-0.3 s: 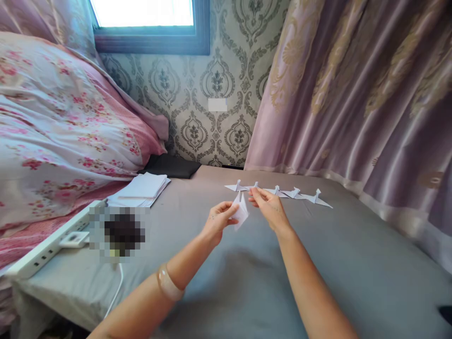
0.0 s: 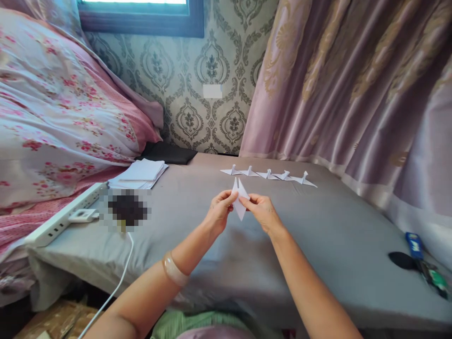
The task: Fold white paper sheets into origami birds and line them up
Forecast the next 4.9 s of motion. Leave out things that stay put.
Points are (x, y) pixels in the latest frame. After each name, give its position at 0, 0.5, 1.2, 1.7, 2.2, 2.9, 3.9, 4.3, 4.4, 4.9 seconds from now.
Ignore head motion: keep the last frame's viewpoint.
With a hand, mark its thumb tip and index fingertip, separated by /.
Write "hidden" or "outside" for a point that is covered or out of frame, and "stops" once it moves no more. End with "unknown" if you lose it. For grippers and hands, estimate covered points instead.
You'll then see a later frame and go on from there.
partly folded white origami bird: (239, 199) (251, 209) (255, 199) (242, 201) (238, 202) stops
left hand: (240, 193)/(238, 195) (255, 200)/(250, 208) (261, 199)/(255, 204) (246, 195)/(239, 201) (229, 201)/(238, 196) (234, 200)/(234, 203) (234, 200)/(232, 203) (237, 202)/(237, 208) (236, 203)/(237, 208) (229, 207)/(232, 209)
right hand: (240, 197)/(236, 199) (245, 219)/(243, 222) (250, 211)/(249, 214) (250, 199)/(249, 202) (248, 205)/(242, 201) (246, 202)/(243, 204) (244, 201)/(245, 205) (249, 199)/(247, 200) (250, 199)/(244, 197) (239, 207)/(237, 200)

